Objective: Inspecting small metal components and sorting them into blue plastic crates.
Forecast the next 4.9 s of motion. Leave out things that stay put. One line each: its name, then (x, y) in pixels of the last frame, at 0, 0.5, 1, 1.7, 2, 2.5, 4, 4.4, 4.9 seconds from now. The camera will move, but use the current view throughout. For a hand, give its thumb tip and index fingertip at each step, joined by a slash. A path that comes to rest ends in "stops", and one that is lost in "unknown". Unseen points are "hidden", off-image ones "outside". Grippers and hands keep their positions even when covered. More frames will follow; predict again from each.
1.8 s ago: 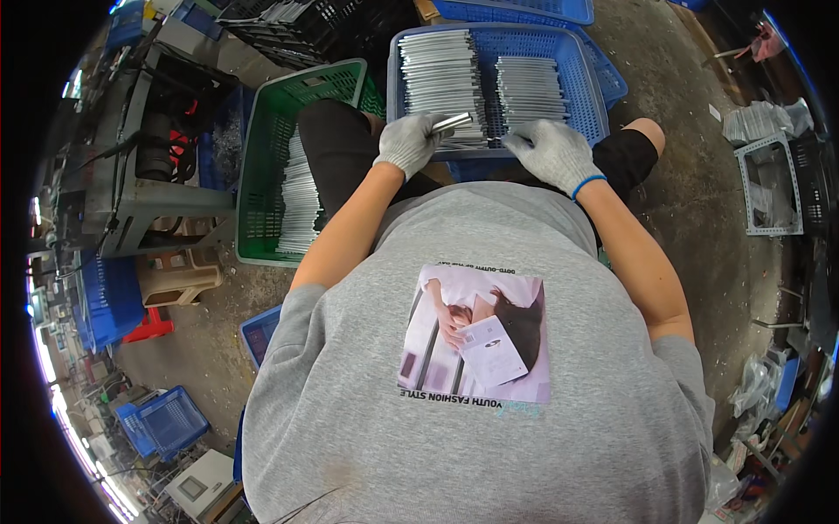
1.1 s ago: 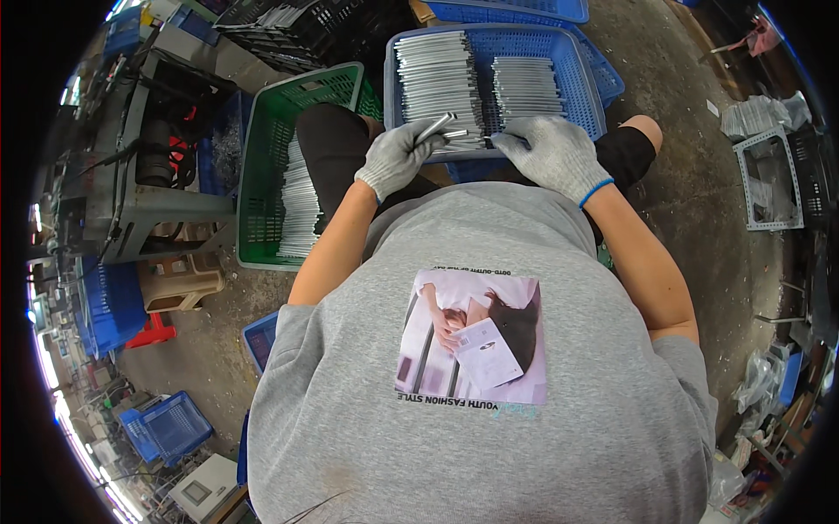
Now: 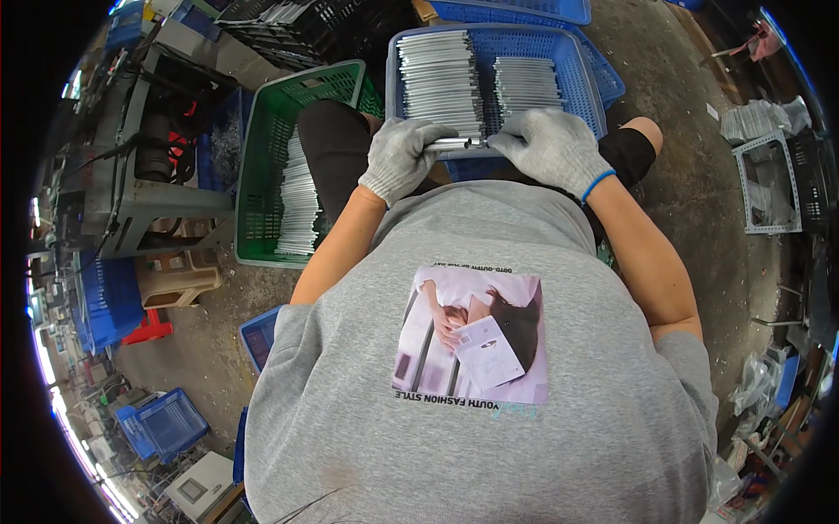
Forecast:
blue-handled deburring tool: (485, 141) (494, 127) (498, 135) (487, 140) (486, 139) (490, 142) (488, 136) (487, 133) (485, 140)
bunch of silver metal tubes: (439, 143) (440, 126) (432, 115) (438, 139) (440, 140) (440, 144) (441, 138) stops
left hand: (438, 145)/(447, 137) (434, 131)/(441, 122) (433, 125)/(430, 124) (443, 147)/(448, 139) (433, 142)/(447, 132) (437, 142)/(451, 132) (445, 144)/(448, 137) (453, 141)/(453, 131) (454, 139)/(454, 128)

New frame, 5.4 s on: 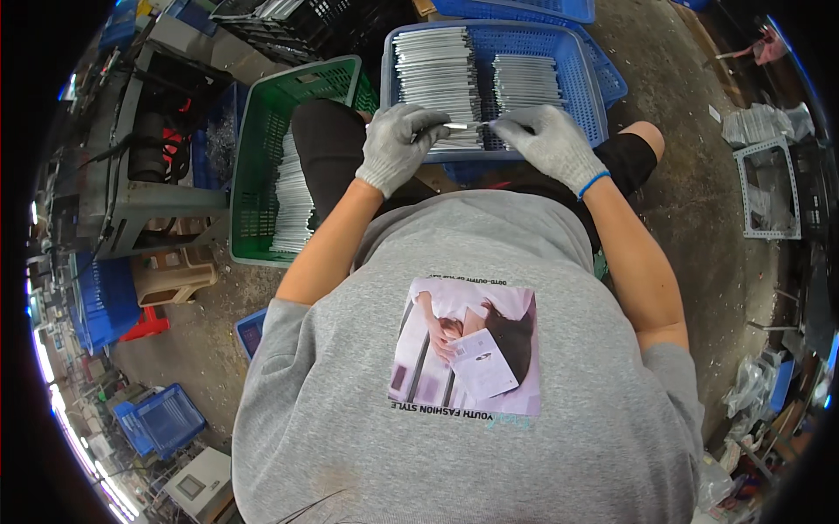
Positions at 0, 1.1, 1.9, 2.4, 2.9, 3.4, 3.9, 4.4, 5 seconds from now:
blue-handled deburring tool: (493, 124) (511, 145) hidden hidden hidden hidden hidden (530, 119) (520, 108)
bunch of silver metal tubes: (526, 68) (526, 68) (526, 68) (525, 81) (529, 116) (538, 139) (543, 97) (515, 43) (556, 89)
left hand: (446, 133)/(445, 123) (440, 140)/(454, 106) (488, 101)/(492, 65) (536, 89)/(529, 69) (538, 119)/(528, 100) (560, 139)/(540, 134) (550, 107)/(548, 102) (535, 15)/(539, 10) (574, 111)/(597, 83)
right hand: (500, 129)/(508, 136) (517, 145)/(522, 148) (578, 83)/(579, 89) (588, 57)/(591, 58) (587, 50)/(590, 54) (586, 51)/(586, 52) (595, 65)/(588, 71) (566, 81)/(541, 78) (565, 98)/(539, 87)

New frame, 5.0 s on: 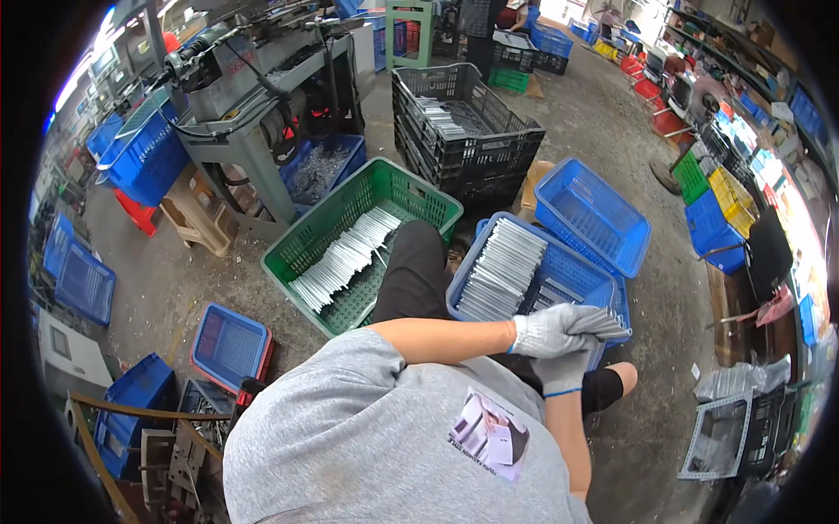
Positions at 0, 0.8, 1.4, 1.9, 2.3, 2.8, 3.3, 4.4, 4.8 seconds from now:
blue-handled deburring tool: (550, 322) (551, 305) (548, 323) (527, 327) (521, 327) (516, 334) (514, 334) (539, 337) (542, 324)
bunch of silver metal tubes: (585, 325) (514, 314) (474, 281) (466, 286) (471, 297) (475, 302) (474, 302) (492, 292) (498, 281)
left hand: (587, 342)/(609, 331) (505, 327)/(521, 312) (468, 295)/(478, 287) (458, 299)/(469, 294) (464, 305)/(475, 298) (468, 306)/(481, 298) (466, 303)/(481, 296) (480, 294)/(482, 289) (483, 293)/(496, 292)
right hand: (582, 329)/(570, 313) (564, 291)/(551, 282) (552, 328)/(555, 324) (536, 334)/(537, 340) (530, 335)/(534, 339) (526, 340)/(529, 345) (524, 339)/(526, 343) (544, 341)/(548, 343) (548, 331)/(554, 338)

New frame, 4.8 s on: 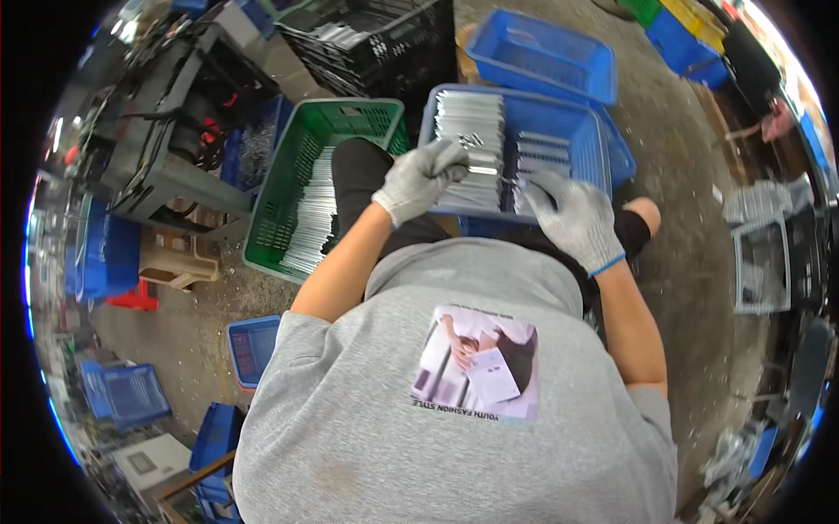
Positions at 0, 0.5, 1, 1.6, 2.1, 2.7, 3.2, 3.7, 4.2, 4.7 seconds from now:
blue-handled deburring tool: (520, 183) (508, 193) (506, 195) (502, 197) (518, 192) (510, 198) (502, 200) (502, 196) (497, 200) (512, 198)
bunch of silver metal tubes: (454, 156) (441, 166) (446, 180) (440, 181) (458, 178) (450, 174) (440, 185) (445, 193) (443, 191) (452, 178)
left hand: (443, 176)/(456, 168) (447, 185)/(455, 179) (445, 186)/(450, 173) (433, 188)/(447, 178) (449, 182)/(455, 174) (449, 185)/(449, 177) (444, 199)/(447, 191) (447, 193)/(455, 183) (442, 195)/(453, 185) (443, 184)/(449, 176)
right hand: (531, 189)/(543, 193) (527, 201)/(532, 203) (519, 202)/(528, 209) (513, 201)/(523, 209) (527, 196)/(534, 203) (523, 204)/(528, 209) (514, 204)/(524, 211) (513, 205)/(522, 210) (511, 205)/(519, 212) (519, 203)/(527, 207)

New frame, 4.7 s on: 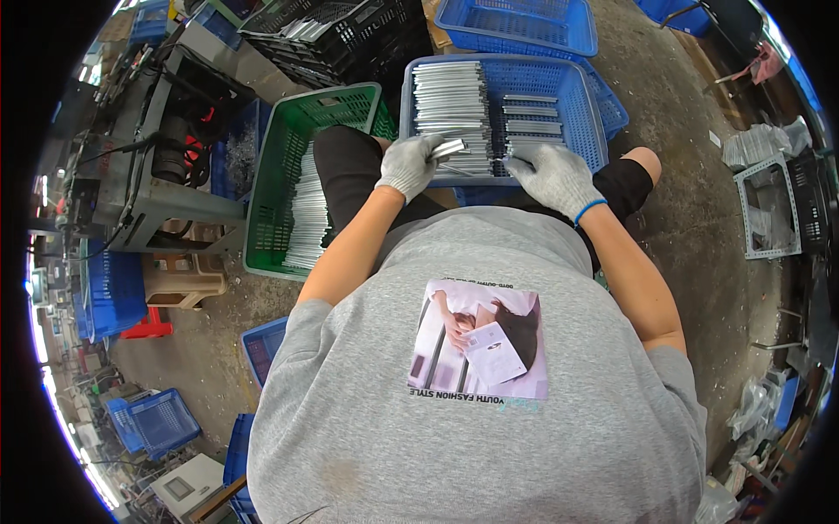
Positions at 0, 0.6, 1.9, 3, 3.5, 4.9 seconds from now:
bunch of silver metal tubes: (442, 149) (433, 143) (440, 156) (435, 145) (430, 135) (441, 148)
left hand: (433, 156)/(439, 148) (436, 156)/(442, 150) (437, 162)/(444, 147) (436, 152)/(438, 138) (420, 146)/(419, 139) (447, 162)/(452, 158)

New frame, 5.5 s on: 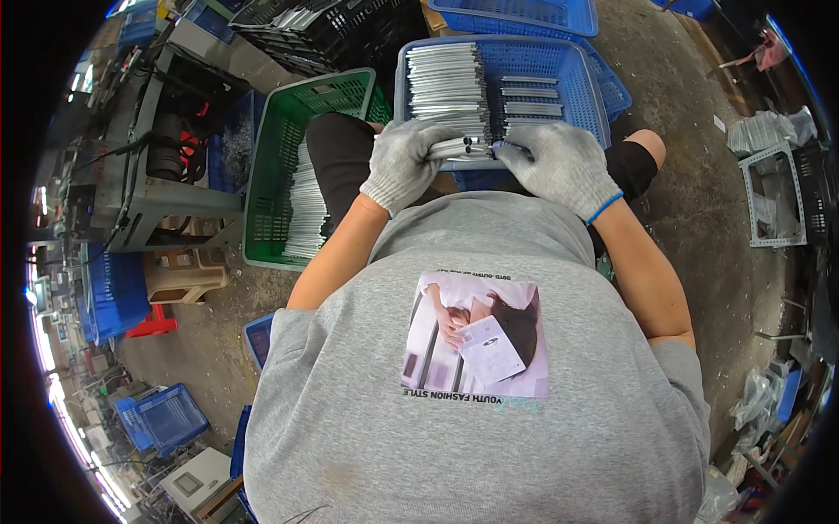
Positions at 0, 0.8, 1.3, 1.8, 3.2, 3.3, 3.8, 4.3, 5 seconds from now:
bunch of silver metal tubes: (447, 147) (449, 137) (446, 134) (442, 139) (448, 132) (451, 135) (434, 133) (441, 138) (442, 141)

